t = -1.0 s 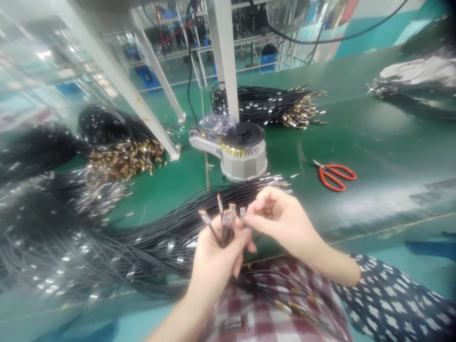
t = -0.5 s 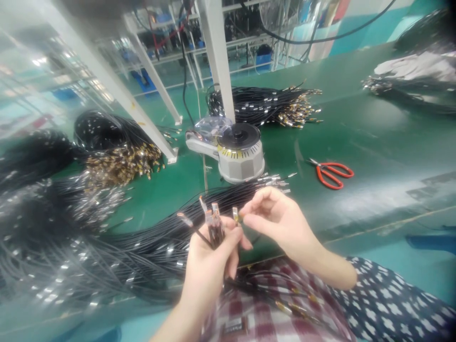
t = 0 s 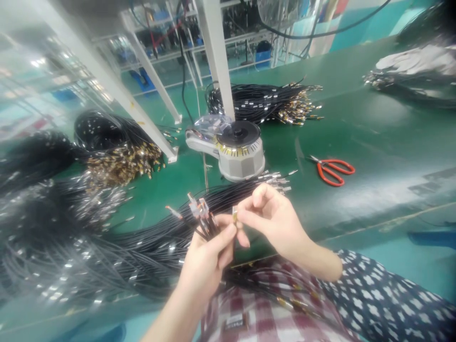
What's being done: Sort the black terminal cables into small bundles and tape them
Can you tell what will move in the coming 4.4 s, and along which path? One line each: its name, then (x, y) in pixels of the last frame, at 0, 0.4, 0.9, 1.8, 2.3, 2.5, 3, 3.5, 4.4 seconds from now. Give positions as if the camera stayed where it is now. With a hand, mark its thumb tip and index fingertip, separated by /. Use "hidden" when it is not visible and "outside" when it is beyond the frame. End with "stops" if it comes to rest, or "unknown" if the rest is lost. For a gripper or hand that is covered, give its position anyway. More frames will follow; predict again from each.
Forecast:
bunch of black terminal cables: (209, 230) (213, 230) (219, 228) (220, 225) (216, 223) (208, 219) (237, 230) (226, 230) hidden
yellow tape strip: (235, 219) (238, 220) (282, 204) stops
left hand: (239, 223)/(240, 227) (243, 224)/(238, 231) (246, 229)/(244, 226) (243, 219)/(235, 221) (246, 220)/(242, 231) (241, 217)/(237, 227) (263, 232)/(264, 230) (250, 224)/(247, 226) unknown
right hand: (238, 212)/(259, 207) (238, 217)/(257, 206) (252, 199)/(251, 192) (240, 208)/(242, 210) (236, 202)/(241, 210) (251, 165)/(252, 171) (331, 180)/(328, 175) (312, 166)/(309, 164) (261, 133)/(264, 138)

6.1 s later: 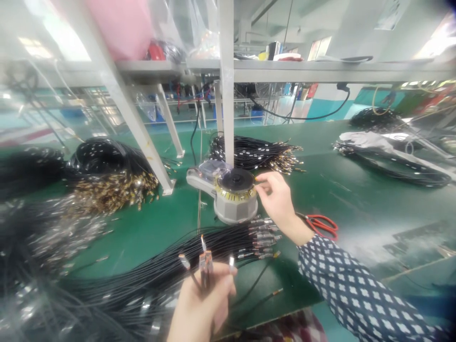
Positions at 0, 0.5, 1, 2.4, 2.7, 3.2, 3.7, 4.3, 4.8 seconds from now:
yellow tape strip: (254, 187) (239, 257) (234, 269) (229, 266) (229, 266) (231, 273) hidden hidden hidden
yellow tape strip: hidden hidden hidden hidden hidden hidden (245, 228) (235, 231) (239, 264)
yellow tape strip: hidden (242, 248) (237, 251) (236, 240) (232, 239) (232, 240) (247, 235) (227, 244) (241, 244)
left hand: (235, 273)/(233, 274) (235, 271)/(230, 262) (236, 276)/(232, 262) (233, 274)/(227, 279) (233, 271)/(232, 278) (235, 276)/(232, 284) (239, 275)/(228, 273) (241, 280)/(236, 278) (238, 275)/(232, 260)
right hand: (258, 187)/(258, 181) (243, 266)/(248, 271) (237, 273)/(242, 279) (234, 265)/(235, 274) (232, 264)/(237, 274) (229, 274)/(231, 275) (249, 244)/(245, 243) (235, 257)/(239, 264) (238, 268)/(248, 256)

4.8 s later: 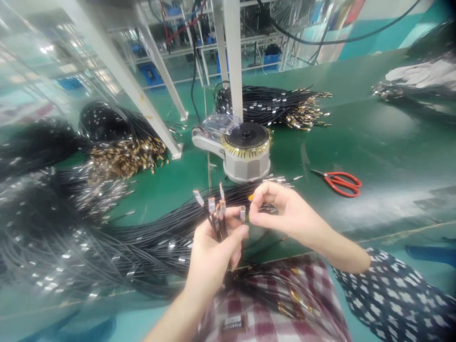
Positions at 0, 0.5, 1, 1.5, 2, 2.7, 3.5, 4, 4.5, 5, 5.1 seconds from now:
bunch of black terminal cables: (219, 226) (218, 227) (214, 222) (213, 225) (211, 226) (219, 225) (220, 221) (222, 222) (218, 220) (218, 216) (219, 215)
yellow tape strip: (249, 216) (242, 218) (242, 216) (238, 217) (237, 218) (239, 220) (237, 217) stops
yellow tape strip: (251, 198) (249, 198) (248, 201) (247, 202) (247, 201) (246, 201) (248, 198) (241, 205) (240, 200) (235, 203) (236, 202)
left hand: (248, 225)/(242, 213) (246, 226)/(241, 213) (239, 217)/(240, 216) (244, 224)/(233, 228) (242, 225)/(232, 229) (245, 226)/(240, 232) (246, 223)/(239, 231) (247, 223)/(242, 226) (245, 224)/(242, 233) (239, 224)/(239, 237) (240, 222)/(242, 234)
right hand: (248, 218)/(258, 208) (245, 217)/(255, 209) (244, 220)/(255, 211) (245, 210)/(252, 205) (240, 216)/(256, 206) (240, 220)/(257, 205) (243, 215)/(258, 205) (235, 216)/(251, 204) (235, 218)/(247, 199) (236, 219)/(244, 202) (239, 215)/(247, 201)

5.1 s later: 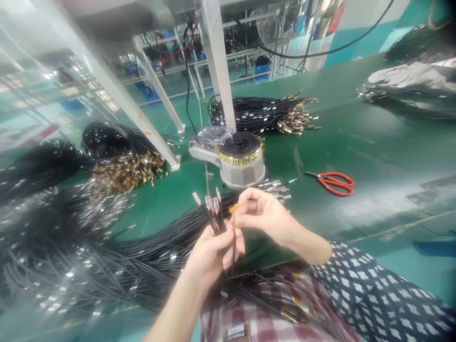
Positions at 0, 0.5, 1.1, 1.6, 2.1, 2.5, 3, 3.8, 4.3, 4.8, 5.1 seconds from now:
bunch of black terminal cables: (217, 222) (227, 225) (216, 232) (218, 234) (217, 235) (216, 235) (215, 234) (209, 233) (209, 234) (217, 233) (215, 231)
yellow tape strip: (233, 209) hidden hidden (247, 219) (241, 222) (239, 221) (236, 222) (239, 221) (237, 223) (238, 221) (237, 219)
left hand: (237, 228)/(240, 240) (244, 224)/(252, 225) (246, 227)/(243, 236) (245, 227)/(242, 235) (245, 229)/(243, 243) (243, 229)/(242, 242) (243, 229)/(241, 242) (232, 221)/(241, 237) (233, 221)/(242, 240) (242, 227)/(239, 230) (241, 226)/(242, 228)
right hand: (236, 221)/(243, 207) (239, 194)/(239, 201) (244, 206)/(242, 213) (250, 220)/(259, 208) (244, 222)/(254, 212) (243, 221)/(253, 213) (241, 221)/(250, 214) (248, 217)/(251, 219) (244, 218)/(245, 223) (242, 217)/(248, 229) (238, 216)/(247, 227)

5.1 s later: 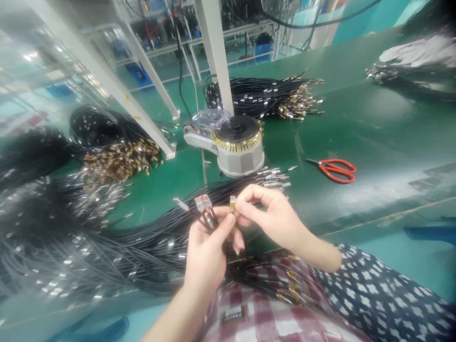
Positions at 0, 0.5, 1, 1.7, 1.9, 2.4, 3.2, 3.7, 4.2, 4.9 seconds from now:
bunch of black terminal cables: (209, 219) (210, 219) (209, 214) (228, 216) (231, 218) (230, 213) (218, 222) (217, 219) stops
left hand: (237, 214)/(238, 216) (240, 216)/(242, 223) (235, 214)/(234, 225) (252, 214)/(249, 219) (255, 216)/(252, 217) (245, 211)/(253, 218) (248, 215)/(245, 222) (243, 212)/(239, 218) (245, 212)/(240, 221) (243, 213)/(241, 224)
right hand: (234, 203)/(243, 214) (233, 213)/(237, 214) (235, 193)/(231, 204) (242, 201)/(240, 218) (245, 202)/(243, 217) (256, 210)/(250, 202) (248, 199)/(237, 203) (259, 209)/(257, 218) (263, 117)/(262, 125) (260, 112)/(260, 113)

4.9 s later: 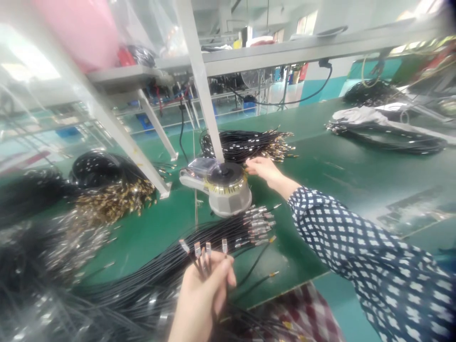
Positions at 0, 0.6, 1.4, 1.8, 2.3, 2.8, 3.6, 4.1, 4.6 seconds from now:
bunch of black terminal cables: (204, 267) (202, 275) (208, 285) (209, 287) (200, 282) (201, 282) (202, 281) (207, 274) (203, 274)
yellow tape strip: (246, 168) (236, 230) (227, 257) (228, 257) (226, 256) (224, 259) (223, 260) hidden hidden
left hand: (232, 257)/(231, 269) (229, 257)/(228, 253) (231, 266)/(226, 252) (232, 266)/(227, 253) (225, 259)/(226, 257) (228, 264)/(224, 271) (231, 266)/(229, 279) (232, 264)/(233, 264) (222, 257)/(229, 260)
right hand: (246, 160)/(247, 160) (238, 230)/(242, 233) (231, 259)/(236, 262) (229, 257)/(235, 262) (228, 257)/(234, 264) (228, 256)/(231, 265) (223, 261)/(224, 263) (239, 240)/(230, 239) (228, 245)/(231, 253)

